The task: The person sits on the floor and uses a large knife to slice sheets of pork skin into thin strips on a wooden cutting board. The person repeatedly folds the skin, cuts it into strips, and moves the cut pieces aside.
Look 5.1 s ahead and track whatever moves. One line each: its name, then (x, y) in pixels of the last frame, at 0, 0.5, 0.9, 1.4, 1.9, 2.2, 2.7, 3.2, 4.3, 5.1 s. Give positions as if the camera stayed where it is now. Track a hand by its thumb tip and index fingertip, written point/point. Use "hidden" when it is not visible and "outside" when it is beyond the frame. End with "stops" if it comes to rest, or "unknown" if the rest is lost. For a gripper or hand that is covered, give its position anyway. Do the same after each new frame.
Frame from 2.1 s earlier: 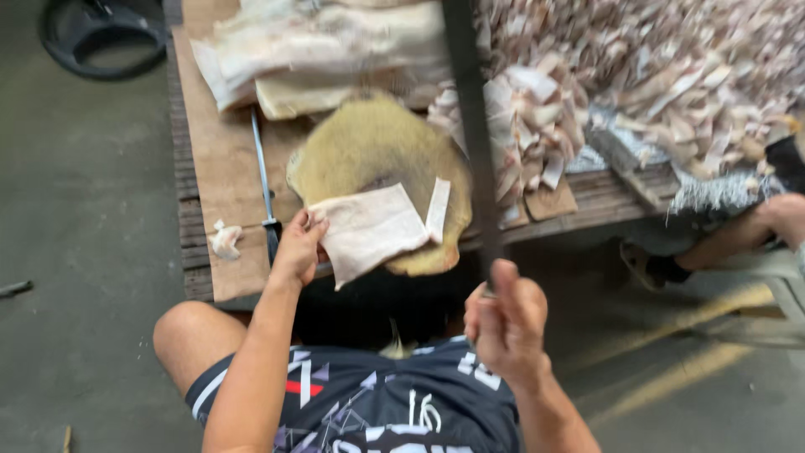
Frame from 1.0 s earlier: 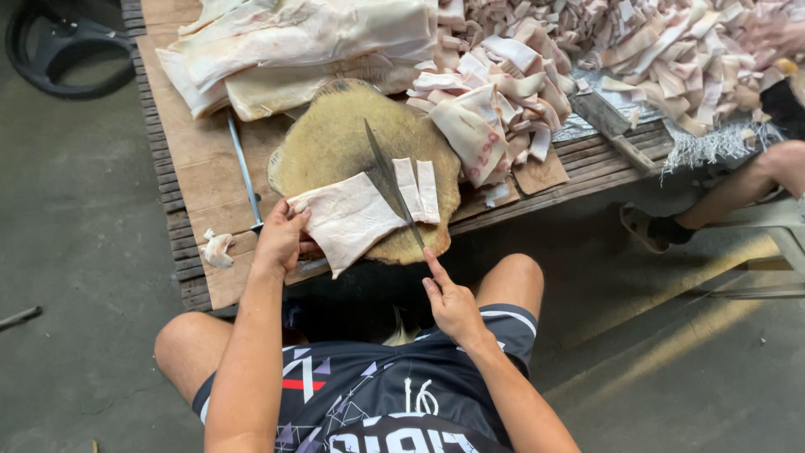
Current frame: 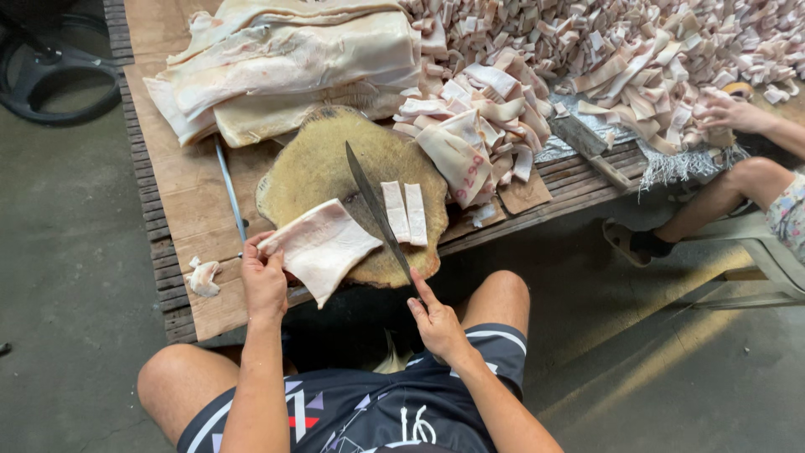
large machete-style knife: (385, 229) (394, 238) (394, 236) (389, 226) (381, 204) (374, 219) (368, 222) (372, 236) (407, 228) (389, 206)
pale folded piece of pork skin: (322, 248) (328, 253) (328, 252) (326, 247) (325, 241) (341, 244) (347, 250) (345, 248) (345, 234) (354, 235)
left hand: (281, 245)/(273, 234) (291, 250)/(284, 239) (290, 251)/(284, 237) (289, 246)/(282, 230) (287, 240)/(280, 224) (306, 235)/(304, 217) (311, 237)/(305, 224) (307, 231)/(301, 218) (322, 244)/(324, 241) (332, 262)/(333, 256)
right hand: (411, 303)/(416, 268) (414, 296)/(418, 264) (412, 301)/(421, 264) (416, 296)/(419, 263) (419, 303)/(425, 274) (413, 307)/(413, 273) (408, 304)/(407, 265) (408, 304)/(404, 270) (431, 306)/(432, 270) (420, 307)/(415, 276)

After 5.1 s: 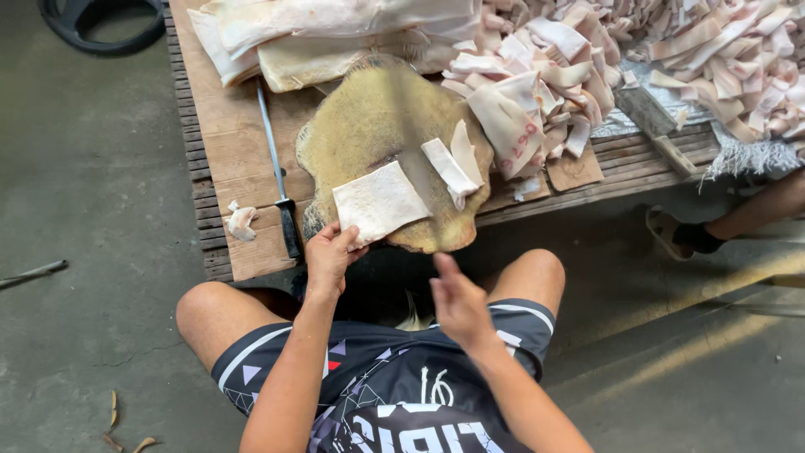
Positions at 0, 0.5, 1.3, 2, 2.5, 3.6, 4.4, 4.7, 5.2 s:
large machete-style knife: (421, 176) (455, 175) (639, 153) (568, 146) (393, 210) (567, 205) (573, 216) stops
pale folded piece of pork skin: (380, 204) (379, 209) (390, 200) (378, 208) (375, 206) (571, 43) hidden hidden hidden
pork skin piece with red stamp: (508, 123) (508, 123) (508, 123) (508, 123) (508, 123) (508, 123) (510, 147) (495, 148) (510, 140)
left hand: (355, 229)/(356, 223) (362, 226)/(365, 220) (372, 219)/(374, 218) (329, 240)/(331, 237) (358, 210)/(348, 202) (546, 59)/(511, 6) (513, 136)/(501, 109) (480, 125)/(469, 124) (501, 163)/(518, 131)
right hand: (442, 285)/(441, 253) (462, 261)/(472, 228) (476, 298)/(494, 259) (472, 316)/(506, 301) (419, 280)/(424, 242) (548, 253)/(560, 234) (555, 255)/(568, 237) stops

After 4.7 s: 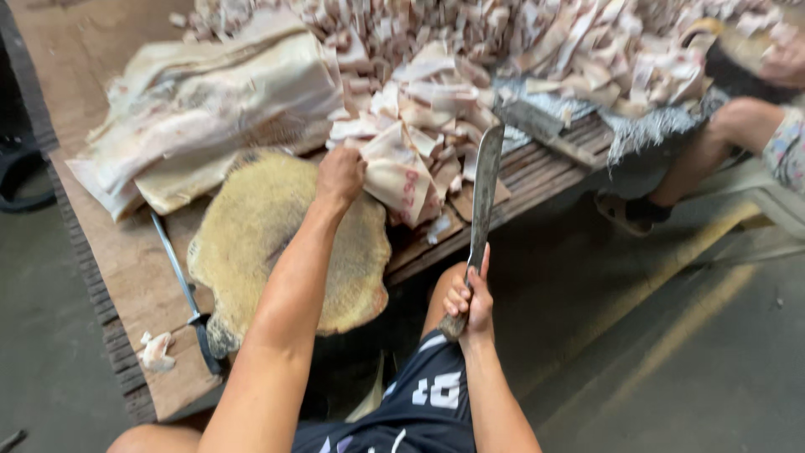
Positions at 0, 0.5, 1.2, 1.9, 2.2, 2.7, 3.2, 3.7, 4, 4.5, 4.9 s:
large machete-style knife: (481, 220) (486, 218) (457, 205) (387, 229) (389, 219) (387, 219) (384, 223) (389, 229) (391, 223) (374, 238) (313, 249)
pork skin piece with red stamp: (398, 174) (406, 163) (278, 268) (308, 250) (308, 250) (308, 250) (308, 250) (308, 250) (308, 250) (319, 275) (302, 269)
small scrap of pork skin: hidden hidden (218, 333) (236, 310) (229, 267) (230, 260) (226, 237) (220, 200) hidden hidden hidden
left hand: (372, 158)/(362, 160) (403, 189)/(408, 154) (350, 236)/(327, 242) (220, 248)/(209, 233) (233, 274)/(232, 265) (233, 264)/(227, 269) (224, 261)/(214, 253) (251, 207)/(239, 200) (286, 208)/(261, 194) (271, 286)/(267, 259) (248, 273)/(245, 259)
right hand: (476, 272)/(486, 245) (484, 268)/(491, 244) (471, 271)/(469, 239) (422, 286)/(419, 246) (422, 277)/(416, 239) (416, 274)/(411, 239) (413, 276)/(406, 246) (419, 273)/(409, 250) (424, 268)/(414, 250) (403, 295)/(404, 257) (356, 309)/(344, 276)

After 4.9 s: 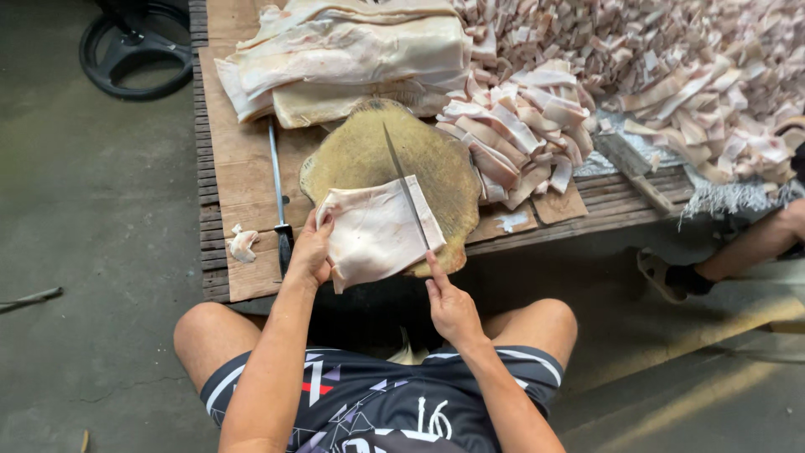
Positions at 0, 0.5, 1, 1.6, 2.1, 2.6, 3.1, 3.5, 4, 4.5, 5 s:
large machete-style knife: (413, 211) (418, 200) (425, 185) (425, 198) (432, 223) (398, 218) (417, 213) (432, 209) (404, 239) (482, 203) (413, 224)
pork skin piece with red stamp: (379, 232) (376, 222) (371, 226) (366, 220) (364, 223) (369, 226) (376, 232) (353, 235) (354, 238) (385, 216) (386, 226)
folded strip of pork skin: hidden hidden hidden (418, 197) (474, 168) stops
left hand: (334, 215)/(336, 203) (328, 209)/(331, 194) (323, 208)/(326, 198) (320, 209)/(321, 197) (323, 208)/(326, 194) (332, 216)/(334, 202) (338, 218)/(341, 205) (318, 222)/(318, 210) (316, 215)/(315, 201) (356, 232)/(341, 223) (349, 248)/(342, 245)
right hand: (429, 277)/(430, 244) (446, 282)/(453, 255) (453, 278)/(460, 241) (440, 279)/(446, 248) (438, 292)/(445, 260) (412, 292)/(415, 257) (437, 292)/(443, 286) (437, 293)/(448, 259) (418, 312)/(422, 278) (488, 273)/(500, 238) (427, 300)/(434, 266)

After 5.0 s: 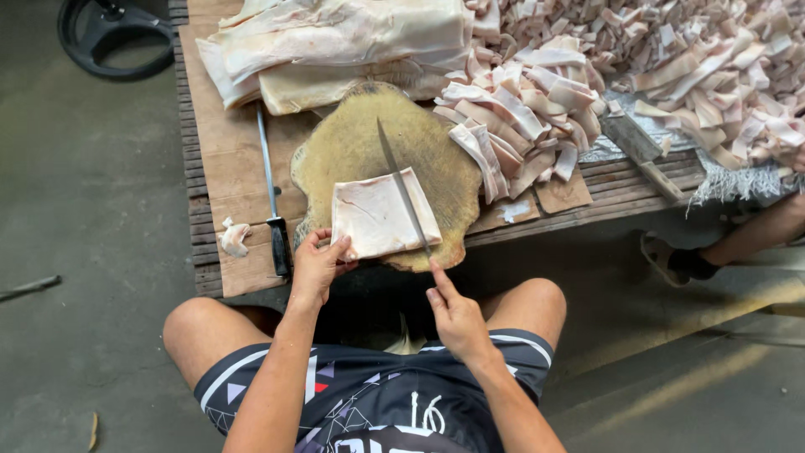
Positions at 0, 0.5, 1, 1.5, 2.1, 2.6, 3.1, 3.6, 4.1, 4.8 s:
large machete-style knife: (411, 214) (405, 210) (454, 162) (417, 184) (424, 212) (395, 189) (397, 227) (422, 174) (427, 197) (612, 168)
pork skin piece with red stamp: (384, 215) (374, 211) (363, 216) (368, 208) (370, 213) (366, 207) (368, 228) (361, 213) (372, 216) (367, 198)
folded strip of pork skin: hidden hidden (407, 204) (416, 192) (404, 198) (404, 198) (404, 198) (404, 198) (444, 191) (428, 180)
folded strip of pork skin: hidden hidden hidden hidden hidden hidden (389, 210) (389, 210) (433, 193) (407, 183)
left hand: (347, 240)/(339, 237) (341, 239)/(333, 236) (337, 236)/(329, 237) (343, 241)/(339, 242) (344, 230)/(339, 226) (347, 236)/(347, 236) (347, 238)/(346, 238) (342, 239)/(343, 240) (363, 233)/(366, 233) (356, 235)/(353, 235)
right hand: (429, 292)/(434, 256) (419, 288)/(421, 258) (460, 270)/(474, 230) (433, 268)/(439, 236) (441, 294)/(445, 259) (418, 278)/(419, 241) (415, 292)/(417, 258) (439, 301)/(450, 264) (442, 270)/(447, 237) (494, 281)/(499, 253)

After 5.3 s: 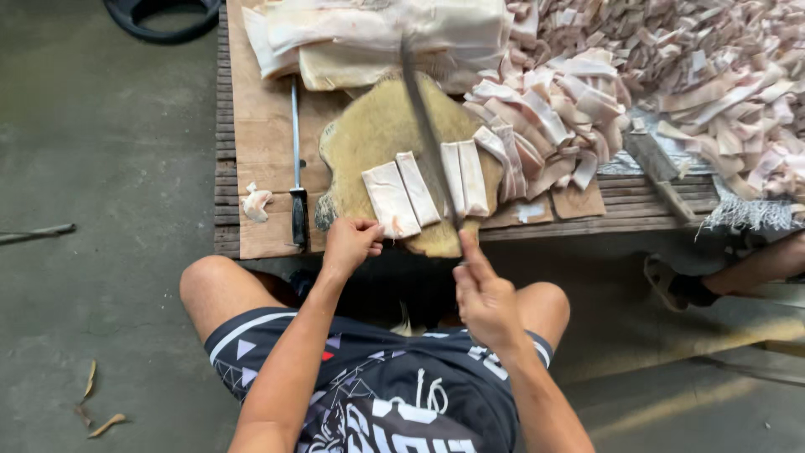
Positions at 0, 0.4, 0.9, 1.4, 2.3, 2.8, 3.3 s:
large machete-style knife: (436, 164) (398, 186) (386, 194) (393, 189) (652, 233) (567, 208) (518, 213)
pork skin piece with red stamp: (391, 200) (386, 185) (373, 186) (392, 230) (542, 95) hidden hidden
left hand: (381, 221)/(382, 222) (344, 229)/(348, 230) (374, 186)/(349, 152) (403, 236)/(398, 233) (570, 105)/(548, 93) (473, 148)/(475, 144) (333, 87)/(334, 94)
right hand: (458, 267)/(466, 226) (413, 269)/(418, 234) (405, 278)/(408, 241) (406, 269)/(415, 235) (593, 288)/(608, 260) (537, 279)/(537, 245) (506, 278)/(507, 257)

